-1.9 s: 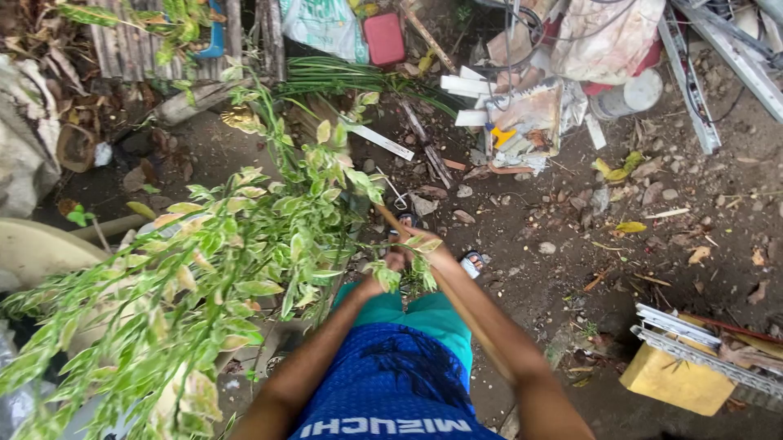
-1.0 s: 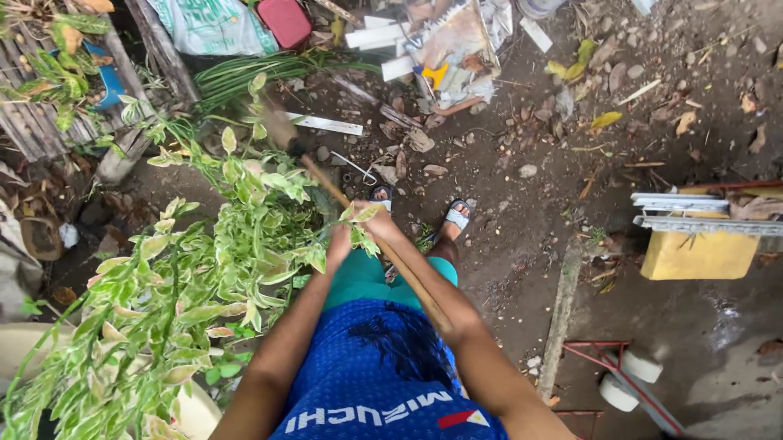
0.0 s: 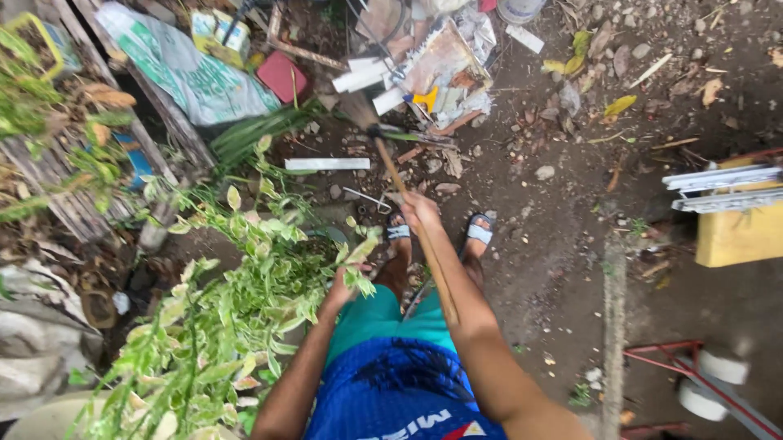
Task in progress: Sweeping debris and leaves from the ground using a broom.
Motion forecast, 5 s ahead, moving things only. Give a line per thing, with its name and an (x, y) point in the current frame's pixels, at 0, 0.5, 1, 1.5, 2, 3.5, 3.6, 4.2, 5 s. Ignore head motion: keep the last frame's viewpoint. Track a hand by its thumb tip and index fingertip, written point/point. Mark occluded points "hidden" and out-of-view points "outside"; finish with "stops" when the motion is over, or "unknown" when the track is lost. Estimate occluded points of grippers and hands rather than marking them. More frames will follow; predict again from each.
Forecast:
stick broom with wooden handle: (404, 196) (394, 214) (451, 245) (349, 164) (425, 249) (450, 260) (439, 263) (490, 244) (501, 265)
weathered wooden stick: (410, 137) (412, 142) (412, 142) (412, 142) (412, 142) (412, 142) (412, 142) (459, 145) (483, 141)
left hand: (360, 262)/(365, 255) (385, 265)/(388, 262) (382, 259)/(385, 258) (361, 275)/(365, 272) (389, 266)/(395, 264) (380, 268)/(383, 267) (382, 270)/(384, 269) (388, 266)/(391, 264) (440, 282)/(440, 282)
right hand: (407, 193)/(404, 194) (399, 229)/(394, 217) (452, 251)/(450, 248) (348, 170)/(349, 163) (428, 258)/(431, 243) (452, 275)/(452, 261) (444, 281)/(442, 265) (492, 263)/(490, 249) (501, 262)/(500, 270)

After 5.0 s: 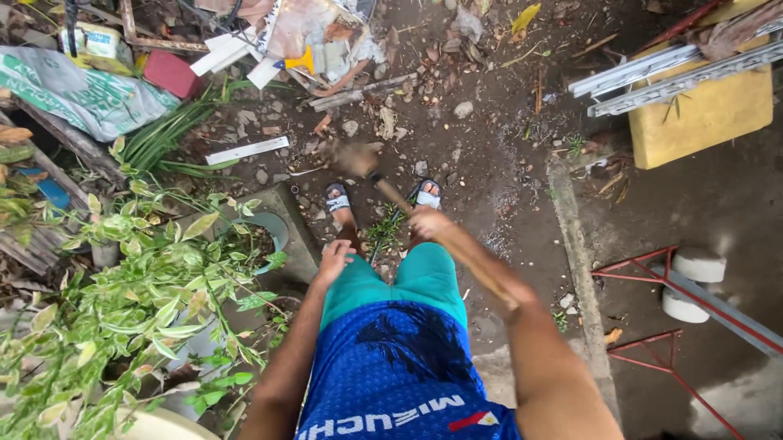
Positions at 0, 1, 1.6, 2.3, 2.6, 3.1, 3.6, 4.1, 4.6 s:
stick broom with wooden handle: (414, 214) (434, 175) (355, 217) (463, 156) (431, 203) (543, 88) (535, 155) outside (567, 137)
broken white hanger: (306, 172) (414, 103) (388, 88) (388, 88) (388, 88) outside hidden hidden hidden
weathered wooden stick: (363, 92) (426, 69) (534, 31) (534, 31) (534, 31) (534, 31) (534, 31) outside outside
left hand: (347, 243)/(351, 242) (379, 252)/(381, 249) (355, 233)/(357, 227) (348, 216)/(352, 211) (354, 209)/(358, 204) (395, 172)/(400, 170) (486, 160)/(488, 155) (492, 149)/(493, 146) (550, 122)/(552, 121)
right hand: (413, 210)/(412, 218) (437, 187)/(432, 179) (358, 230)/(353, 226) (457, 172)/(459, 157) (433, 223)/(429, 211) (539, 97)/(542, 81) (547, 166)/(531, 157) (710, 0)/outside (565, 144)/(555, 142)

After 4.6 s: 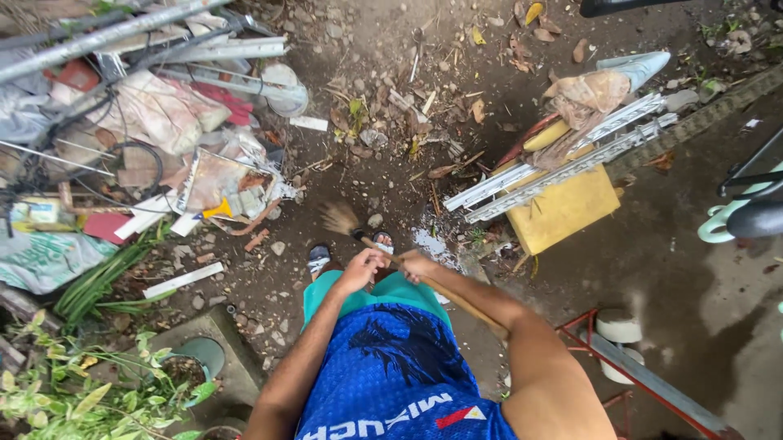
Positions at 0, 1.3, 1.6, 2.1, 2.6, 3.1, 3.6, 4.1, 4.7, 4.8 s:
stick broom with wooden handle: (401, 263) (390, 131) (324, 199) (397, 124) (380, 188) (402, 139) (323, 180) (381, 262) (375, 124) (384, 109)
left hand: (377, 259)/(382, 256) (387, 196)/(401, 213) (367, 236)/(377, 244) (410, 170)/(418, 178) (435, 214)/(440, 213) (388, 207)/(392, 200) (253, 196)/(271, 197) (318, 234)/(312, 234) (312, 170)/(315, 166) (314, 176)/(319, 174)
right hand: (400, 269)/(394, 267) (387, 149)/(386, 143) (333, 213)/(333, 197) (395, 133)/(393, 132) (379, 190)/(376, 181) (398, 141)/(391, 150) (321, 178)/(317, 180) (365, 234)/(363, 236) (363, 132)/(364, 132) (370, 114)/(365, 121)

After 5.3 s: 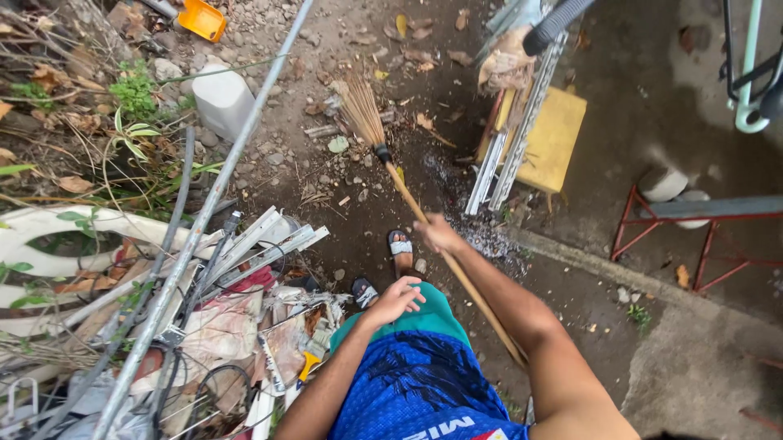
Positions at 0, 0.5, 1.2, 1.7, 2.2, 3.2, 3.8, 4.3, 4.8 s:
stick broom with wooden handle: (418, 214) (404, 209) (362, 188) (355, 174) (422, 75) (444, 78) (425, 64) (456, 30) (379, 110)
left hand: (416, 290)/(420, 282) (411, 238)/(418, 239) (379, 191)/(386, 195) (363, 184)/(369, 187) (425, 84)/(426, 88) (440, 89)/(436, 90) (434, 86)/(443, 87) (461, 45)/(463, 53) (380, 94)/(389, 95)
right hand: (415, 222)/(419, 229) (423, 247)/(424, 249) (405, 196)/(402, 206) (379, 156)/(374, 165) (436, 60)/(432, 65) (468, 55)/(461, 58) (471, 24)/(467, 33) (479, 5)/(474, 15) (398, 104)/(402, 102)

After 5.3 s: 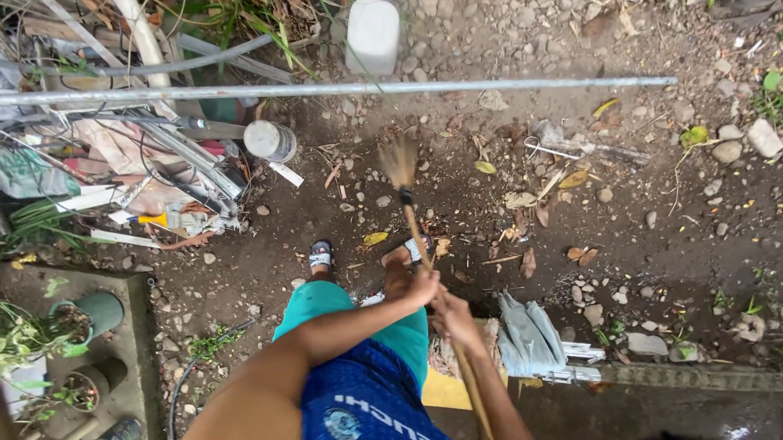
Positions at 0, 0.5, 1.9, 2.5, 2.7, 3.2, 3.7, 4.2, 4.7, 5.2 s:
stick broom with wooden handle: (423, 254) (395, 237) (422, 247) (421, 222) (434, 246) (437, 253) (400, 246) (462, 264) (518, 279) (545, 249)
left hand: (437, 270)/(437, 268) (406, 235)/(401, 240) (425, 261)/(426, 258) (422, 230)/(421, 231) (438, 253)/(438, 254) (441, 255)/(437, 256) (401, 264)/(406, 257) (464, 271)/(463, 276) (501, 291)/(496, 291) (497, 257)/(486, 263)
right hand: (436, 301)/(429, 292) (401, 257)/(397, 258) (420, 292)/(420, 269) (418, 252)/(416, 239) (430, 281)/(431, 260) (435, 275)/(436, 262) (395, 291)/(396, 288) (460, 291)/(455, 295) (500, 304)/(498, 310) (533, 238)/(521, 244)

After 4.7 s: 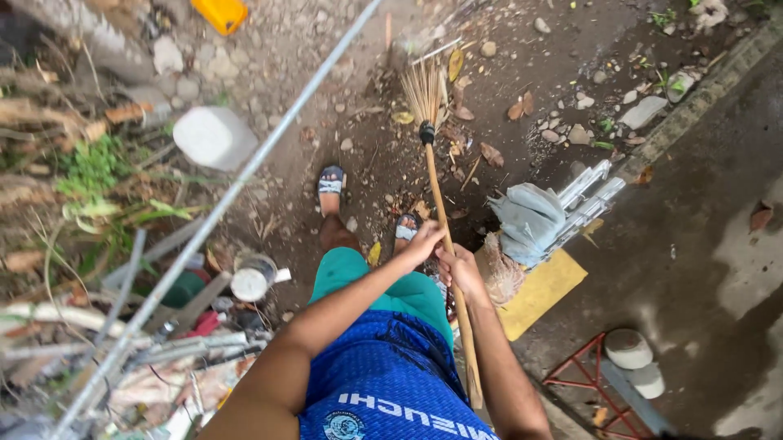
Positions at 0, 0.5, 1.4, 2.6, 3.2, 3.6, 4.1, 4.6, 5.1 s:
stick broom with wooden handle: (440, 214) (423, 185) (336, 294) (348, 297) (406, 183) (371, 271) (362, 261) (378, 264) (348, 287)
left hand: (445, 229)/(445, 231) (389, 234)/(389, 242) (311, 313)/(318, 313) (321, 198)/(340, 201) (363, 151)/(354, 180) (343, 222)/(345, 225) (314, 157)/(316, 157) (343, 255)/(330, 262) (330, 195)/(331, 194)
right hand: (438, 250)/(441, 255) (415, 181)/(411, 195) (351, 287)/(348, 286) (351, 286)/(353, 286) (424, 175)/(427, 175) (376, 260)/(373, 262) (357, 258)/(370, 256) (375, 251)/(375, 253) (359, 262)/(359, 260)

